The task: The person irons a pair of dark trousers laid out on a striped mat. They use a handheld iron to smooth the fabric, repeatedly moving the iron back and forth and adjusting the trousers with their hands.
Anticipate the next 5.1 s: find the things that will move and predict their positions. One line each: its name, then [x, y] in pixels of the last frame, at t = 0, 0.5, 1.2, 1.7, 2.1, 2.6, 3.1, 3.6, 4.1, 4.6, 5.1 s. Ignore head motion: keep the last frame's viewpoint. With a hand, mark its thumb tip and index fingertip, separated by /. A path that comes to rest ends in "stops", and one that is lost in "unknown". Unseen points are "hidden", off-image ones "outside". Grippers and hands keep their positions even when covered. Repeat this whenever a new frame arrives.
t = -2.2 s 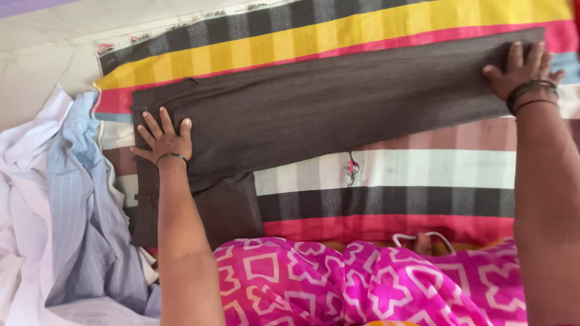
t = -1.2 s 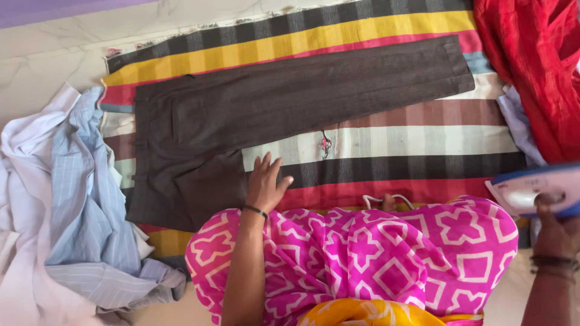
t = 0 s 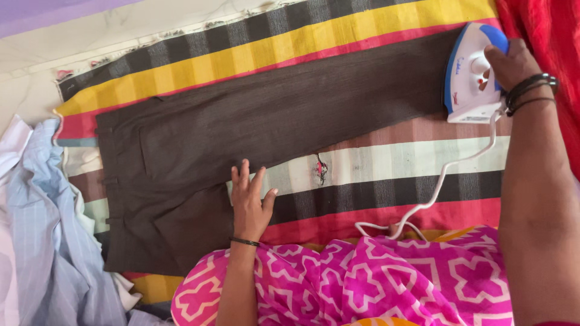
blue and white iron: [475, 74] [481, 54] [472, 95] [463, 96] [473, 61] [450, 77] [398, 113] [433, 65] [404, 75] [362, 100] [429, 67]
left hand: [275, 190]/[263, 170] [277, 190]/[264, 169] [280, 194]/[266, 172] [281, 196]/[267, 174] [281, 192]/[269, 171] [282, 193]/[269, 170] [283, 193]/[268, 170] [285, 192]/[265, 167] [286, 193]/[265, 167] [286, 194]/[269, 166] [283, 196]/[266, 168]
right hand: [489, 47]/[502, 51] [503, 24]/[513, 26] [489, 71]/[510, 72] [477, 75]/[493, 76] [491, 31]/[501, 33] [466, 45]/[469, 50] [412, 91]/[413, 97] [463, 18]/[459, 24] [429, 28]/[427, 37] [376, 65]/[387, 70] [459, 25]/[459, 29]

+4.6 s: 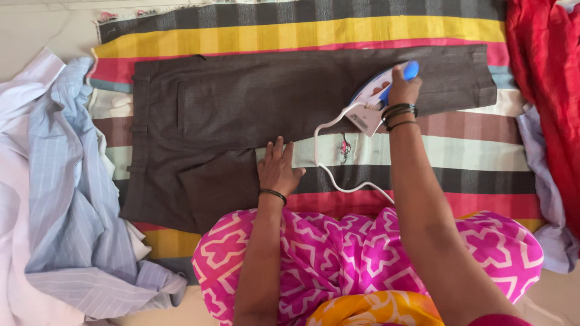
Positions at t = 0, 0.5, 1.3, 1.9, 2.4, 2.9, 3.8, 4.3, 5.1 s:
blue and white iron: [381, 96] [438, 78] [476, 89] [487, 125] [483, 127] [407, 91] [382, 88] [366, 98] [353, 78]
left hand: [303, 172]/[290, 143] [300, 173]/[288, 145] [301, 174]/[289, 144] [299, 174]/[288, 144] [301, 173]/[287, 142] [301, 172]/[288, 141] [322, 163]/[305, 131] [345, 166]/[341, 153] [383, 254]/[400, 204]
right hand: [397, 66]/[404, 73] [468, 45]/[467, 49] [495, 68]/[507, 67] [509, 106]/[518, 109] [491, 111]/[524, 97] [414, 87]/[433, 62] [390, 75]/[411, 51] [373, 92]/[390, 65] [359, 57]/[380, 31]

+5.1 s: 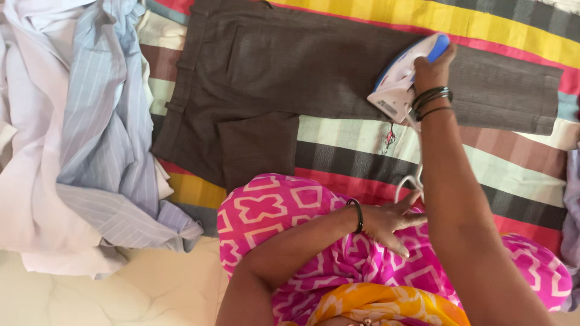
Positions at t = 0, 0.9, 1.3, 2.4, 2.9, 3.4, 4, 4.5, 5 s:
blue and white iron: [408, 78] [377, 67] [389, 41] [346, 104] [294, 96] [233, 95] [278, 95] [303, 94] [223, 63]
dark brown trousers: [317, 72] [317, 72] [315, 63] [307, 64] [298, 64] [285, 71] stops
left hand: [399, 258]/[428, 214] [290, 122]/[280, 90] [296, 130]/[280, 106] [238, 114]/[223, 98] [225, 115]/[207, 97] [203, 113]/[181, 90] [211, 108]/[175, 93] [249, 113]/[222, 89] [259, 115]/[226, 90]
right hand: [422, 57]/[452, 36] [384, 52]/[411, 29] [399, 26]/outside [347, 109]/[354, 88] [292, 99]/[298, 78] [234, 100]/[236, 81] [276, 92]/[286, 76] [301, 93]/[314, 78] [222, 61]/[229, 37]

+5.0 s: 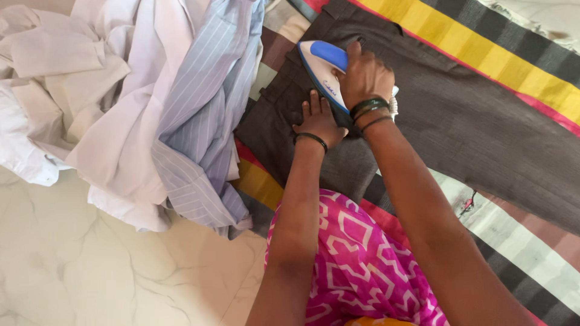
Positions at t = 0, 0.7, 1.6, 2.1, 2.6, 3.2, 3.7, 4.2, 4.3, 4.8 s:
blue and white iron: [335, 74] [364, 94] [404, 95] [388, 103] [360, 48] [437, 155] [422, 116] [436, 105] [456, 118] [542, 185]
left hand: [345, 132]/[321, 98] [339, 131]/[313, 99] [346, 133]/[328, 95] [348, 133]/[330, 95] [348, 132]/[328, 92] [346, 131]/[326, 92] [374, 146]/[363, 103] [378, 147]/[366, 101] [379, 146]/[366, 100] [374, 150]/[361, 103]
right hand: [335, 71]/[352, 53] [367, 92]/[390, 69] [413, 91]/[436, 73] [392, 100]/[417, 79] [362, 38]/[384, 23] [438, 151]/[466, 143] [428, 106]/[452, 99] [446, 91]/[472, 85] [468, 103]/[493, 102] [560, 173]/outside

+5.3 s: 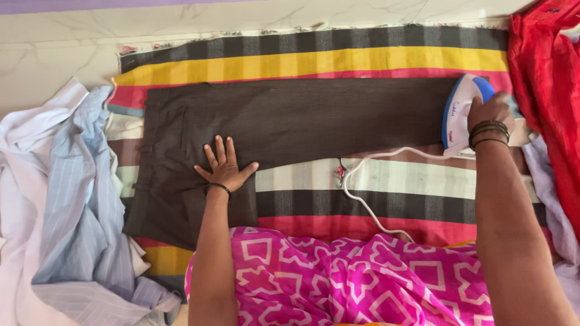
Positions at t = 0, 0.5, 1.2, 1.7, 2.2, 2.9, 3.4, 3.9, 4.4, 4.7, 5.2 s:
blue and white iron: [466, 114] [493, 108] [501, 150] [476, 132] [432, 132] [342, 139] [271, 149] [270, 149] [222, 153] [185, 155] [211, 152]
dark brown trousers: [270, 127] [270, 127] [270, 127] [270, 127] [270, 127] [257, 127] [255, 124] [249, 123] [234, 118] [231, 123] [229, 122]
left hand: [260, 166]/[229, 140] [261, 166]/[230, 140] [253, 169]/[221, 141] [261, 191]/[234, 158] [248, 198]/[237, 180] [254, 190]/[235, 167] [254, 185]/[229, 167] [235, 178]/[208, 168] [226, 175]/[203, 169] [225, 172]/[204, 174] [221, 174]/[198, 170]
right hand: [474, 98]/[501, 98] [506, 92]/[531, 95] [512, 138]/[541, 136] [497, 135]/[493, 120] [455, 128]/[450, 123] [348, 135]/[347, 125] [277, 145]/[269, 135] [274, 149]/[276, 133] [222, 154]/[224, 138] [186, 158]/[185, 142] [210, 154]/[210, 137]

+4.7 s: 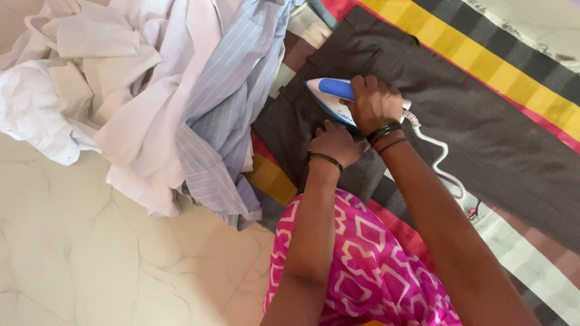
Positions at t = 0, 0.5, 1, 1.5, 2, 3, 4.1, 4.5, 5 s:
blue and white iron: [344, 100] [369, 116] [374, 107] [348, 68] [344, 92] [416, 80] [408, 110] [410, 77] [408, 78]
left hand: [367, 144]/[337, 127] [362, 143]/[335, 120] [366, 142]/[345, 113] [364, 141]/[338, 111] [328, 85]/[284, 63] [300, 82]/[288, 68] [339, 67]/[319, 45] [341, 175]/[341, 156] [319, 110]/[291, 80]
right hand: [342, 103]/[357, 89] [367, 117]/[380, 102] [374, 105]/[393, 95] [346, 65]/[363, 52] [347, 95]/[361, 84] [422, 88]/[441, 50] [413, 110]/[416, 78] [418, 70]/[426, 37] [411, 75]/[423, 41]

